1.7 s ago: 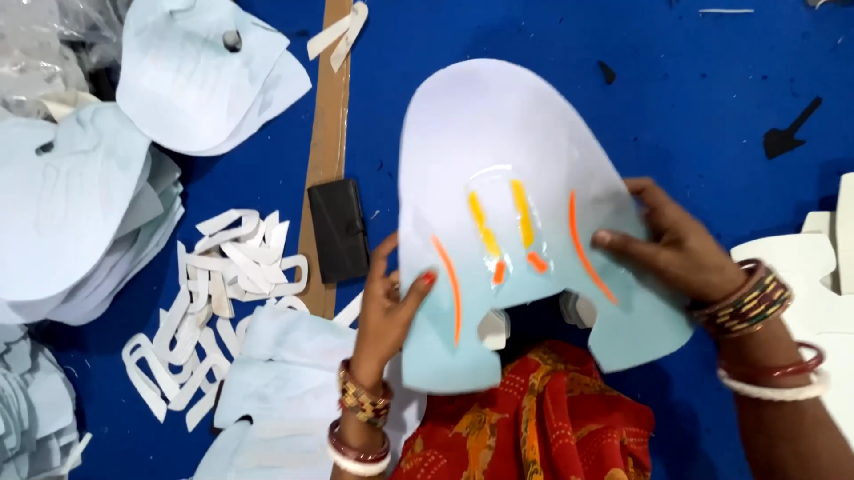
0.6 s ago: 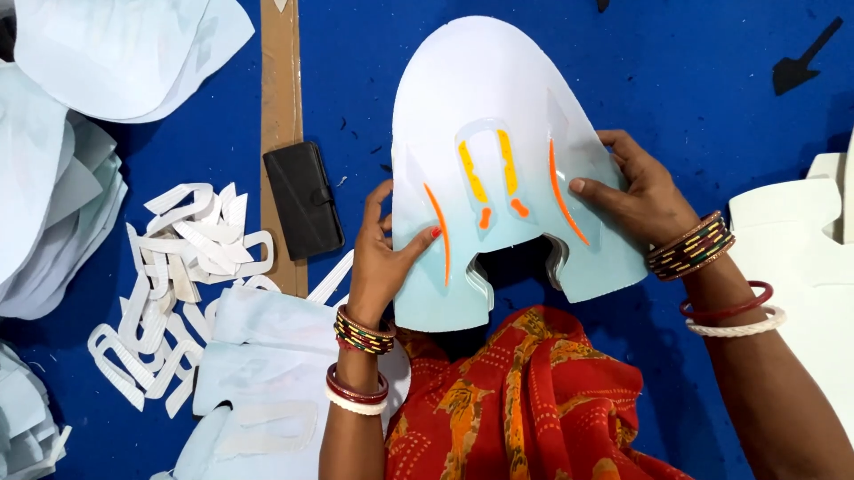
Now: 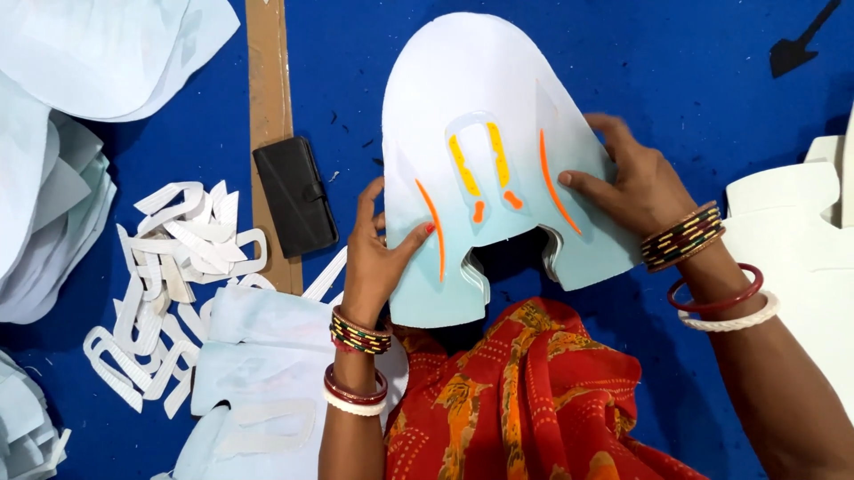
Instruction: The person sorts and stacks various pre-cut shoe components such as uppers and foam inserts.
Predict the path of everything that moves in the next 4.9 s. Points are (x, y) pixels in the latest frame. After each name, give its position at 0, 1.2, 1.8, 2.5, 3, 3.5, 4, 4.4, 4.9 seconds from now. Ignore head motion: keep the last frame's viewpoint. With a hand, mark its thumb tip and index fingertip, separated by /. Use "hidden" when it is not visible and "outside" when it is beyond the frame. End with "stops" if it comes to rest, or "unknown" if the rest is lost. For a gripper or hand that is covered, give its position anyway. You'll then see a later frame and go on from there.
left hand: (432, 227)/(386, 178) (435, 270)/(419, 232) (440, 266)/(425, 234) (449, 225)/(392, 179) (483, 212)/(427, 165) (491, 220)/(429, 177) (490, 216)/(431, 172) (484, 220)/(426, 173) (496, 213)/(407, 155)
right hand: (563, 181)/(590, 125) (589, 251)/(594, 229) (590, 256)/(595, 229) (555, 213)/(588, 142) (446, 156)/(434, 94) (399, 143)/(375, 94) (414, 149)/(402, 144) (412, 158)/(402, 150) (449, 157)/(442, 93)

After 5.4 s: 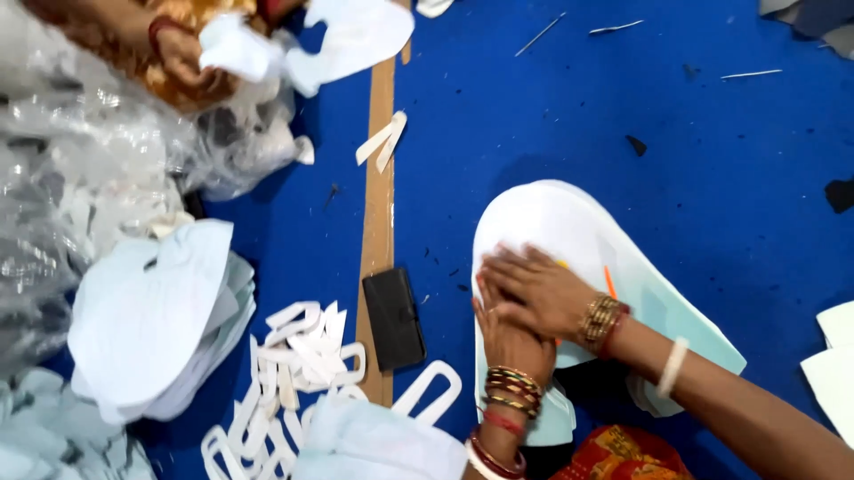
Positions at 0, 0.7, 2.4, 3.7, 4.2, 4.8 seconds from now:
cream foam insert: (833, 389) outside (837, 336) (508, 346) stops
white and mint shoe upper with orange stripes: (374, 448) (374, 448) (374, 448) (374, 448) outside outside
left hand: (544, 321)/(508, 280) (519, 313)/(475, 273) (657, 334)/(644, 301) (445, 449)/(418, 413) outside outside
right hand: (505, 289)/(495, 245) (845, 283)/(849, 262) (841, 356)/(840, 295) (514, 268)/(512, 212) (477, 333)/(474, 295) outside

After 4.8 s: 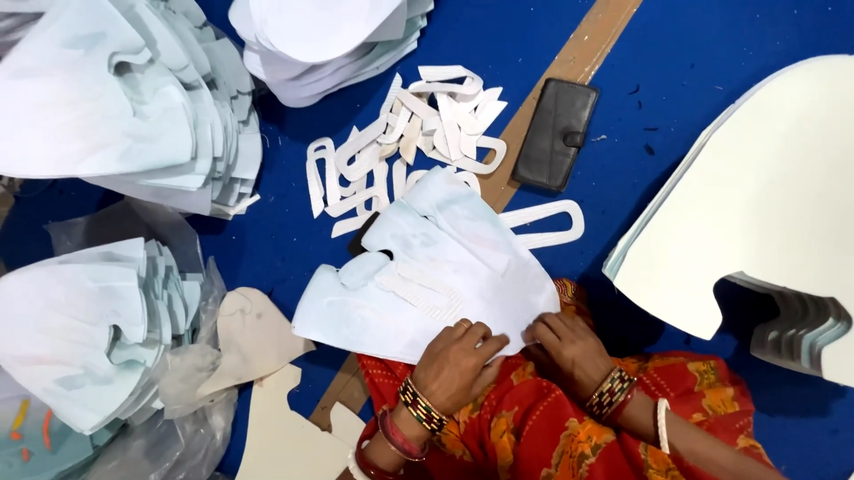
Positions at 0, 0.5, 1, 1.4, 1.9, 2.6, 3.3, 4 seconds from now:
white and mint shoe upper with orange stripes: (427, 277) (430, 278) (431, 270) (423, 270) (435, 268) (449, 264) (183, 172) outside
left hand: (498, 365)/(495, 348) (515, 354)/(500, 332) (486, 325)/(482, 325) (461, 311)/(461, 312) (478, 321)/(481, 321) (396, 266)/(399, 263) (33, 133)/(34, 140) (562, 230)/(580, 239)
right hand: (530, 354)/(529, 340) (528, 348)/(528, 333) (531, 352)/(520, 336) (527, 365)/(521, 346) (508, 334)/(505, 321) (513, 363)/(510, 347) (540, 381)/(531, 370) outside

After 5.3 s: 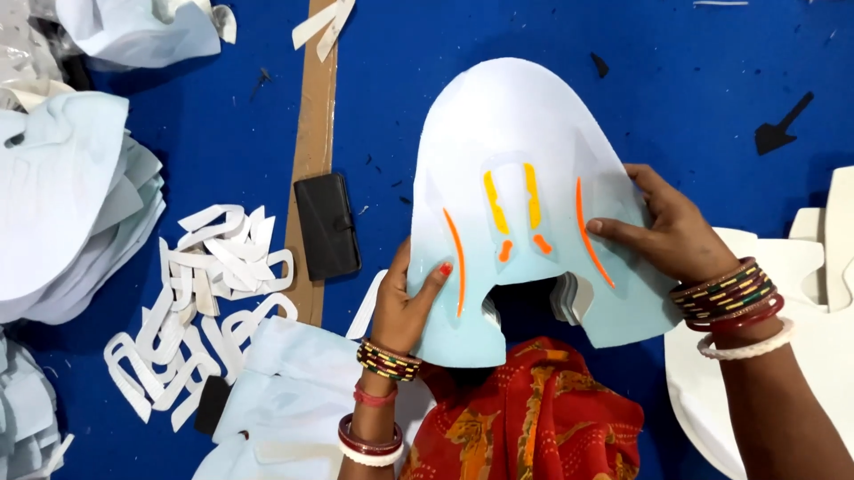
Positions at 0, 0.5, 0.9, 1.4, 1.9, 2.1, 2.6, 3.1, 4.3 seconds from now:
left hand: (448, 268)/(434, 231) (455, 263)/(435, 233) (455, 263)/(436, 235) (456, 262)/(437, 237) (457, 263)/(436, 236) (456, 262)/(434, 236) (457, 263)/(436, 237) (457, 265)/(435, 239) (459, 315)/(444, 298)
right hand: (588, 226)/(606, 177) (580, 221)/(602, 175) (577, 218)/(594, 176) (573, 219)/(600, 170) (622, 275)/(614, 238) (619, 278)/(611, 260) (620, 283)/(609, 266) (643, 293)/(658, 288) (534, 261)/(535, 206)

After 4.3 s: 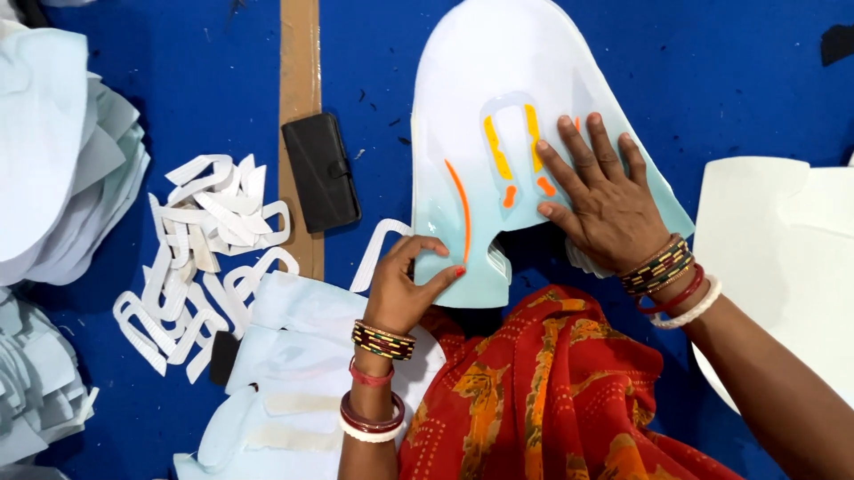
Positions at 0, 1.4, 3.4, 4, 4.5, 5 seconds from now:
cream foam insert: (787, 267) (787, 267) hidden hidden (552, 181) (546, 170)
left hand: (458, 271)/(442, 252) (517, 238)/(476, 181) unknown
right hand: (541, 208)/(542, 144) (488, 1)/outside unknown

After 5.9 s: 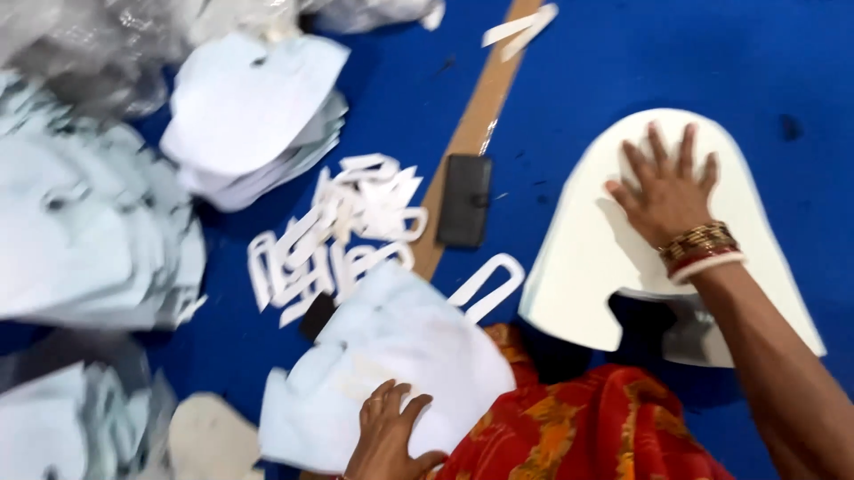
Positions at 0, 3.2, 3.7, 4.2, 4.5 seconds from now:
white and mint shoe upper with orange stripes: (380, 373) hidden hidden (335, 234) (577, 306)

